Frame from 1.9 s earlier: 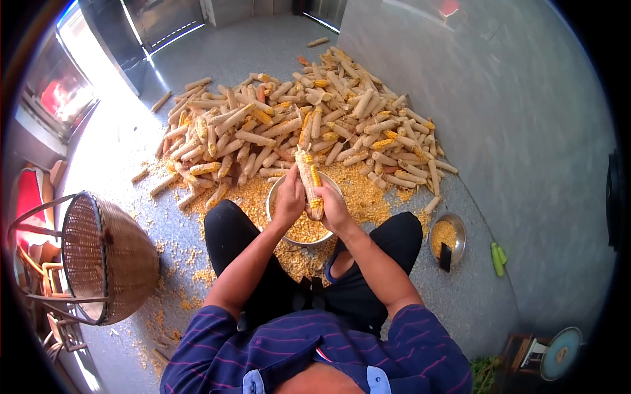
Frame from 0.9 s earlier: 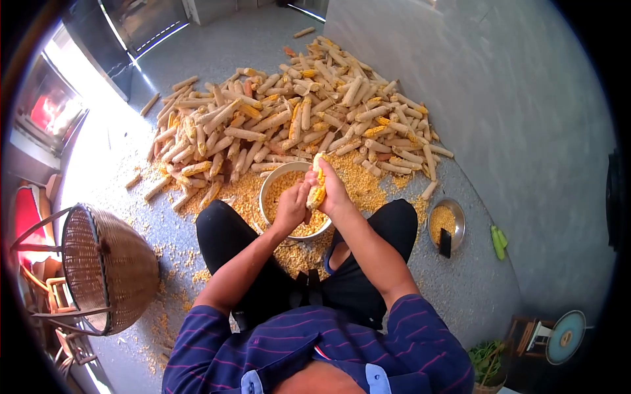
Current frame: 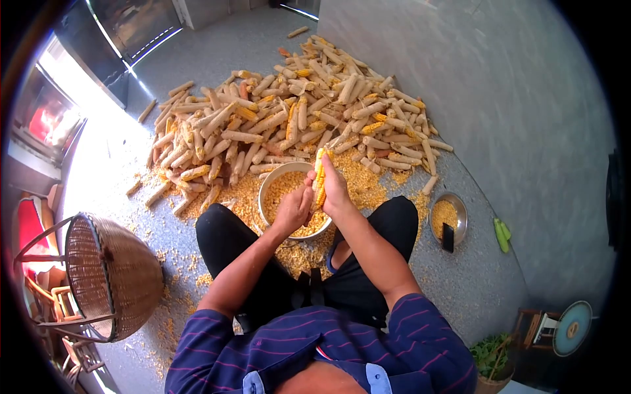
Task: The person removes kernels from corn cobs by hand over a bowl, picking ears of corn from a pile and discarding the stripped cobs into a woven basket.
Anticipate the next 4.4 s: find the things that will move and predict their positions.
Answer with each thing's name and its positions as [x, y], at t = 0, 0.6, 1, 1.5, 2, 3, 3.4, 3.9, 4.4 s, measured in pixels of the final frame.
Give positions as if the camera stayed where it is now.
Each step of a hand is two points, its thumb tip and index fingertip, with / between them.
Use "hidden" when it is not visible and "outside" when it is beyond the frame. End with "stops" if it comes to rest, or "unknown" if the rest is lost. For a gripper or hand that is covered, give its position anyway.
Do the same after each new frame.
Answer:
partly shelled corn cob with husk wisps: [319, 180] [310, 182] [307, 186] [304, 189] [303, 190] [300, 196] [296, 199] [301, 197] [303, 199]
left hand: [313, 189]/[313, 201] [306, 183]/[312, 189] [299, 182]/[302, 188] [297, 180]/[298, 182] [295, 176]/[299, 181] [286, 171]/[295, 181] [285, 171]/[290, 180] [282, 173]/[288, 186] [287, 172]/[290, 172]
right hand: [327, 157]/[316, 166] [324, 161]/[300, 172] [319, 162]/[296, 174] [315, 168]/[300, 168] [313, 169]/[297, 172] [310, 170]/[294, 187] [301, 177]/[291, 186] [305, 174]/[292, 193] [308, 173]/[294, 194]

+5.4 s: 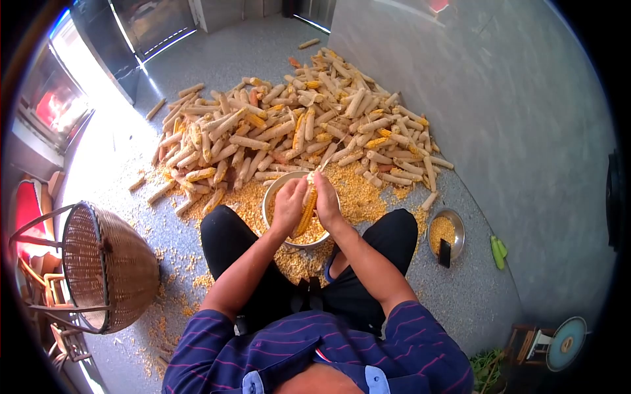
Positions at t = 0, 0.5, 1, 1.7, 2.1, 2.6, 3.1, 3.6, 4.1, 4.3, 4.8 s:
partly shelled corn cob with husk wisps: [309, 205] [310, 205] [316, 200] [309, 195] [309, 196] [304, 196] [299, 196] [297, 193] [305, 193] [304, 191] [299, 192]
left hand: [303, 180]/[308, 181] [302, 185]/[308, 191] [309, 189]/[316, 193] [297, 190]/[315, 201] [297, 190]/[315, 206] [291, 190]/[309, 199] [288, 191]/[305, 199] [285, 186]/[303, 197] [294, 190]/[311, 204] [292, 188]/[308, 202] [287, 187]/[307, 196]
right hand: [320, 175]/[306, 179] [321, 174]/[305, 179] [333, 167]/[318, 172] [324, 172]/[316, 179] [323, 171]/[317, 169] [312, 178]/[309, 172] [306, 183]/[309, 173] [307, 182]/[305, 173] [318, 175]/[317, 169] [311, 179]/[306, 168] [304, 186]/[308, 171]

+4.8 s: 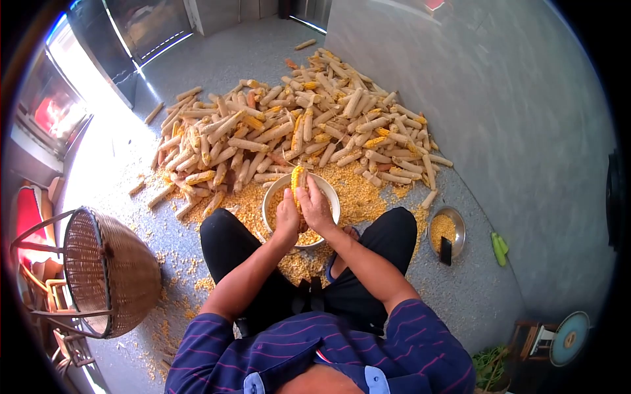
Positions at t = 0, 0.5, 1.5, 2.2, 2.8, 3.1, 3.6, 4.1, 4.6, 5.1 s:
partly shelled corn cob with husk wisps: [298, 193] [310, 194] [315, 200] [313, 203] [302, 196] [308, 198] [318, 201] [319, 208] [319, 209] [324, 203]
left hand: [286, 188]/[306, 197] [298, 192]/[313, 203] [316, 212]/[307, 204] [312, 215]/[305, 207] [308, 204]/[302, 197] [311, 209]/[304, 202] [323, 204]/[322, 215] [312, 195]/[322, 213] [314, 200]/[319, 221] [311, 199]/[319, 219]
right hand: [303, 187]/[306, 172] [326, 170]/[316, 163] [323, 171]/[322, 180] [308, 184]/[316, 183] [296, 198]/[296, 181] [324, 171]/[315, 165] [333, 166]/[330, 176] [332, 168]/[330, 180] [330, 170]/[330, 180] [341, 166]/[339, 177]

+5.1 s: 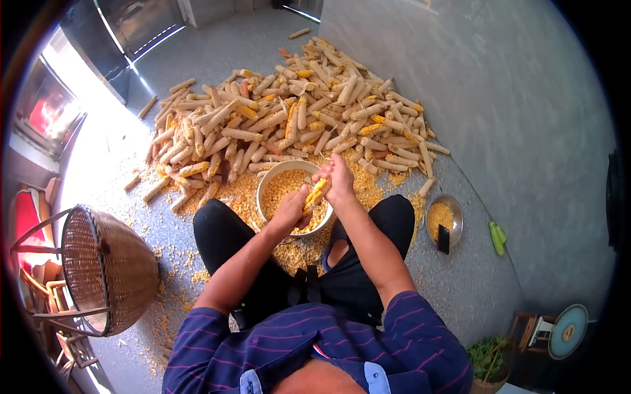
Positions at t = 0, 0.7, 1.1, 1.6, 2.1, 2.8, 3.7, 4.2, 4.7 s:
partly shelled corn cob with husk wisps: [317, 191] [317, 190] [317, 188] [315, 192] [297, 175] [304, 182] [308, 177] [316, 179] [316, 183]
left hand: [305, 186]/[313, 207] [303, 186]/[315, 202] [316, 192]/[308, 205] [308, 187]/[320, 206] [302, 189]/[300, 197] [296, 183]/[293, 195] [297, 188]/[307, 198] [312, 188]/[302, 194] [300, 178]/[311, 190]
right hand: [334, 153]/[333, 164] [334, 149]/[333, 160] [329, 157]/[328, 167] [330, 150]/[328, 162] [306, 164]/[291, 164] [295, 179]/[297, 178] [303, 170]/[308, 169] [317, 162]/[321, 168] [315, 162]/[318, 169]

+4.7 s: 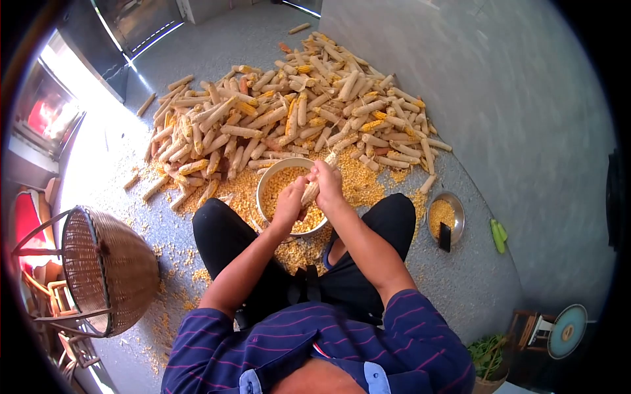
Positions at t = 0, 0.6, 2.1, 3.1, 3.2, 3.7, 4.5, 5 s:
partly shelled corn cob with husk wisps: [317, 182] [319, 180] [323, 170] [130, 213] [87, 253] hidden hidden hidden
corn cob with yellow kernel rows: [208, 193] [208, 193] [208, 193] [208, 193] [208, 193] [208, 193] [196, 158] [285, 172]
left hand: [300, 177]/[311, 189] [297, 180]/[305, 189] [314, 192]/[312, 196] [124, 237]/[136, 237] [92, 270]/[96, 268] [192, 202]/[190, 200] [176, 172]/[198, 169] [269, 180]/[288, 179]
right hand: [316, 160]/[319, 167] [321, 156]/[321, 164] [334, 155]/[328, 145] [294, 177]/[290, 180] [288, 182]/[283, 184] [291, 180]/[285, 183] [263, 156]/[253, 152] [280, 170]/[291, 147]

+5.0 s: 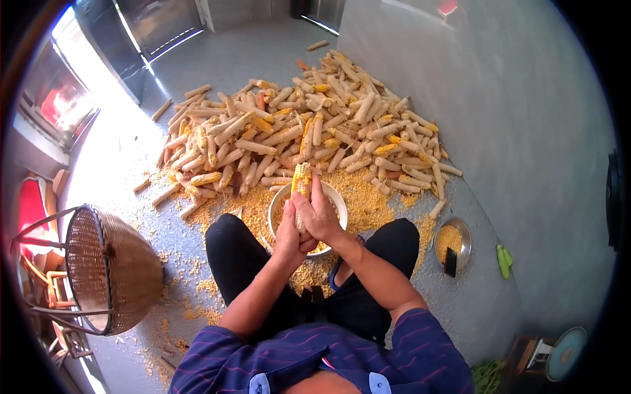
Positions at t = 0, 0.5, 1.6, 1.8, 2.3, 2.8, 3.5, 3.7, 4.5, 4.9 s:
corn cob with yellow kernel rows: [301, 195] [300, 208] [312, 212] [310, 207] [305, 209] [304, 205] [303, 204] [305, 206] [301, 202] [300, 202]
left hand: [285, 202]/[303, 202] [288, 208]/[305, 229] [314, 225]/[301, 219] [313, 218]/[309, 221] [314, 221]/[307, 219] [312, 218]/[309, 222] [308, 215]/[308, 219] [308, 218]/[302, 207] [308, 220]/[304, 222] [310, 218]/[306, 216]
right hand: [297, 194]/[308, 171] [311, 198]/[312, 183] [309, 197]/[307, 203] [314, 189]/[309, 197] [318, 185]/[307, 182] [303, 201]/[303, 180] [307, 195]/[305, 186] [301, 201]/[302, 190] [301, 207]/[296, 189] [302, 204]/[295, 188]

